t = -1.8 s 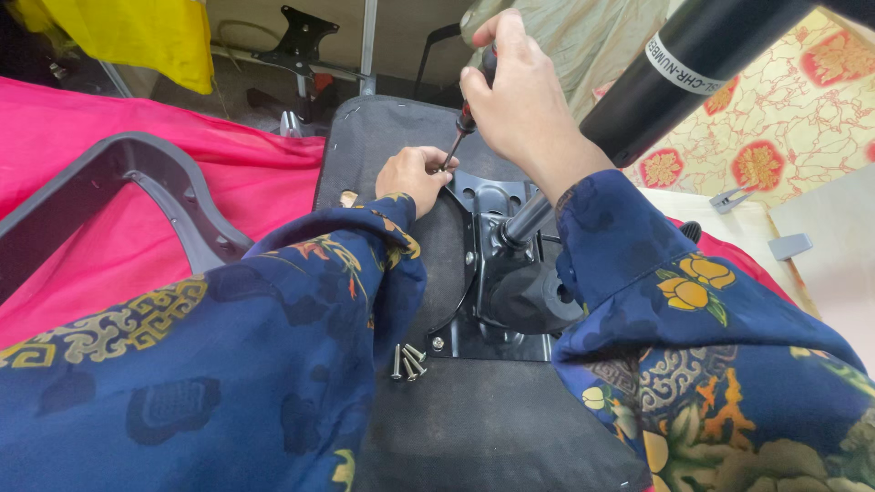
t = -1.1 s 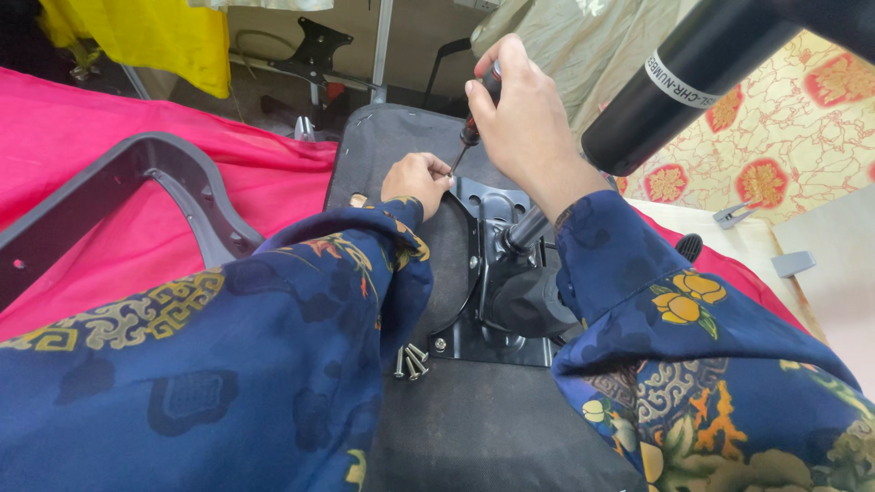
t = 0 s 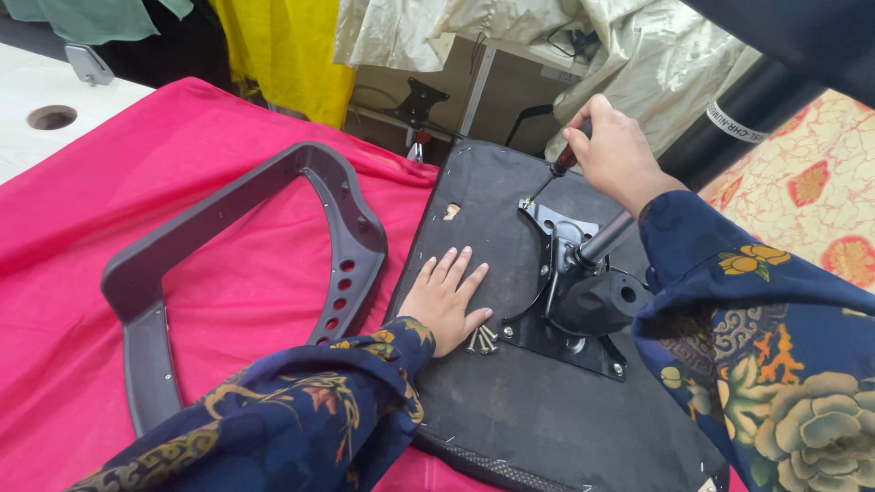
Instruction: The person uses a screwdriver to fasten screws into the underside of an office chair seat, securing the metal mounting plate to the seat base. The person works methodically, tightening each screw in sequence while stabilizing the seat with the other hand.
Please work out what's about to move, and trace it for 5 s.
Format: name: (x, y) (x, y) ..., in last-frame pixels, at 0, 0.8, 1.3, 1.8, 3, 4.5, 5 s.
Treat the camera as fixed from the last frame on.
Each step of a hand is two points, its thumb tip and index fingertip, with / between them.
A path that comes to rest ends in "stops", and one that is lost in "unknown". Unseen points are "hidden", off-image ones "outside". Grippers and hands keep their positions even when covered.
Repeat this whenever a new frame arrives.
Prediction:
left hand: (489, 312)/(482, 263) (482, 313)/(482, 273) (480, 313)/(482, 272) (477, 312)/(480, 271) (470, 269)/(466, 252) (468, 279)/(472, 252) (467, 278)/(472, 253)

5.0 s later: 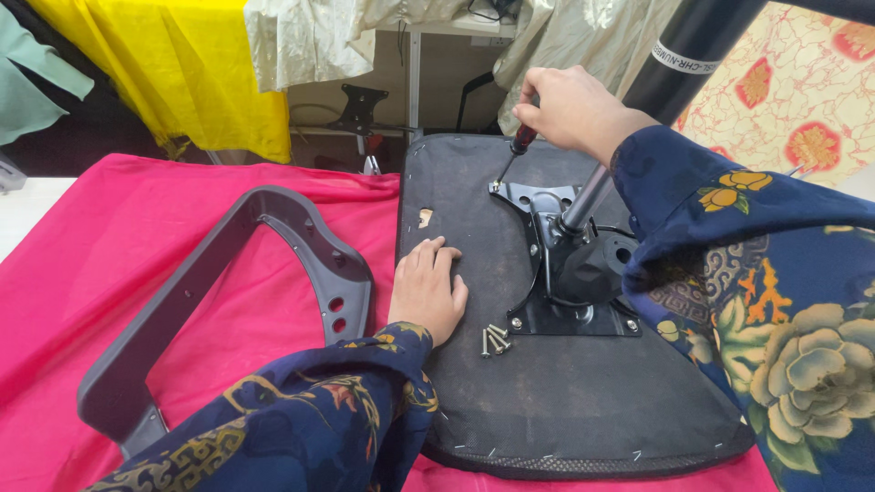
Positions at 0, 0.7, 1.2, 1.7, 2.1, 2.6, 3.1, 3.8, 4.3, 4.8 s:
right hand: (517, 110)/(532, 108) (509, 107)/(515, 102) (524, 139)/(529, 125) (524, 139)/(531, 110) (523, 121)/(527, 114) (520, 124)/(540, 126) (520, 123)/(537, 122) (537, 129)/(529, 114) (527, 121)/(531, 122) (529, 125)/(527, 123)

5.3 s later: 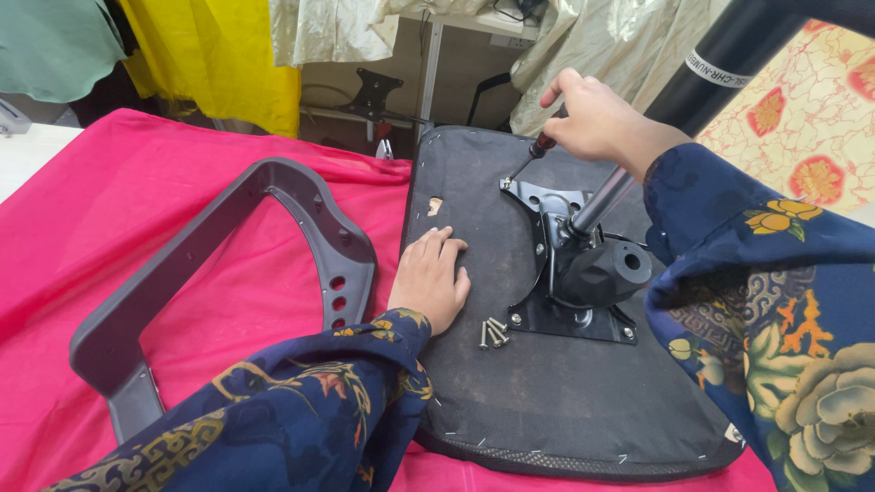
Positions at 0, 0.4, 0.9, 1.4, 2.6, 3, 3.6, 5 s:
right hand: (551, 128)/(554, 103) (547, 117)/(553, 111) (542, 118)/(555, 116) (559, 113)/(551, 123) (551, 136)/(559, 105) (556, 129)/(550, 125) (543, 128)/(546, 127) (551, 117)/(552, 98)

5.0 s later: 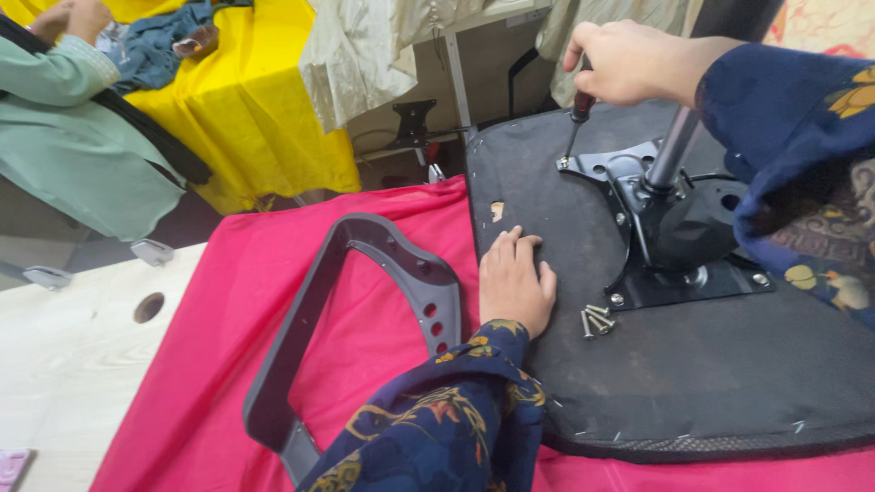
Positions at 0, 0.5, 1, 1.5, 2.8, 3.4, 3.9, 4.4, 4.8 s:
right hand: (579, 83)/(574, 64) (579, 88)/(567, 61) (579, 83)/(575, 61) (587, 87)/(591, 61) (596, 81)/(586, 61) (588, 83)/(586, 71) (591, 84)/(591, 71) (581, 96)/(593, 85) (591, 101)/(588, 66)

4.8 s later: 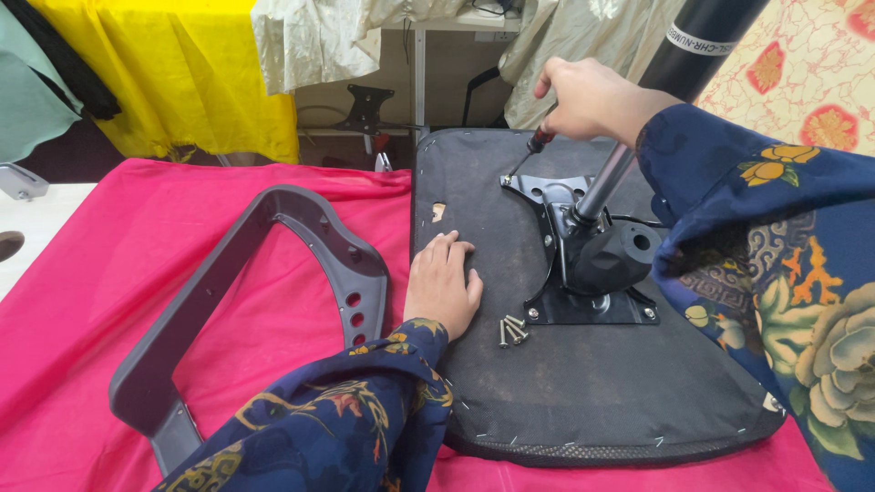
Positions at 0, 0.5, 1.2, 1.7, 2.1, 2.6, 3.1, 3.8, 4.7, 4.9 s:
right hand: (542, 125)/(547, 93) (544, 115)/(540, 98) (549, 121)/(545, 105) (541, 146)/(543, 110) (523, 115)/(529, 107) (538, 109)/(543, 105) (544, 108)/(544, 106) (533, 112)/(538, 109) (540, 128)/(539, 102) (539, 126)/(540, 118)

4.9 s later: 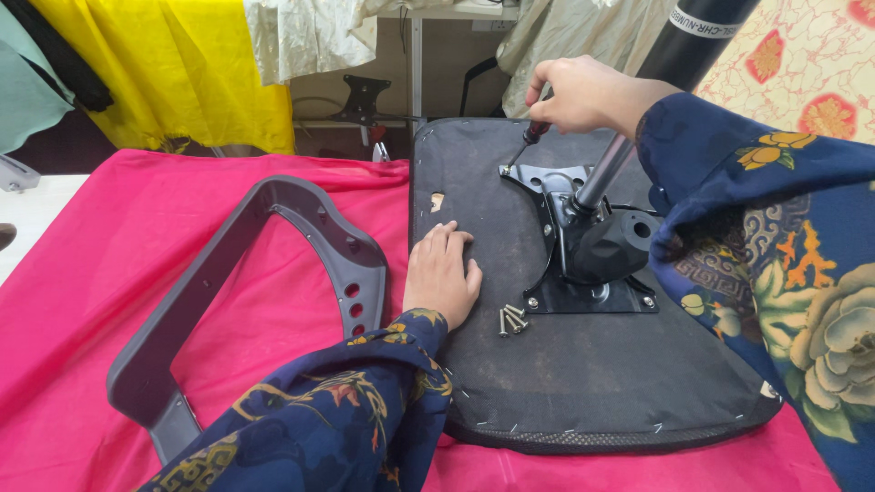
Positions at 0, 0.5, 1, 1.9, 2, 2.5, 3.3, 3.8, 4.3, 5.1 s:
right hand: (537, 113)/(538, 106) (537, 117)/(540, 114) (541, 111)/(540, 109) (544, 92)/(539, 70) (544, 85)/(539, 79) (532, 88)/(537, 73) (551, 102)/(545, 79) (546, 107)/(541, 83) (537, 113)/(542, 84) (544, 120)/(544, 88)

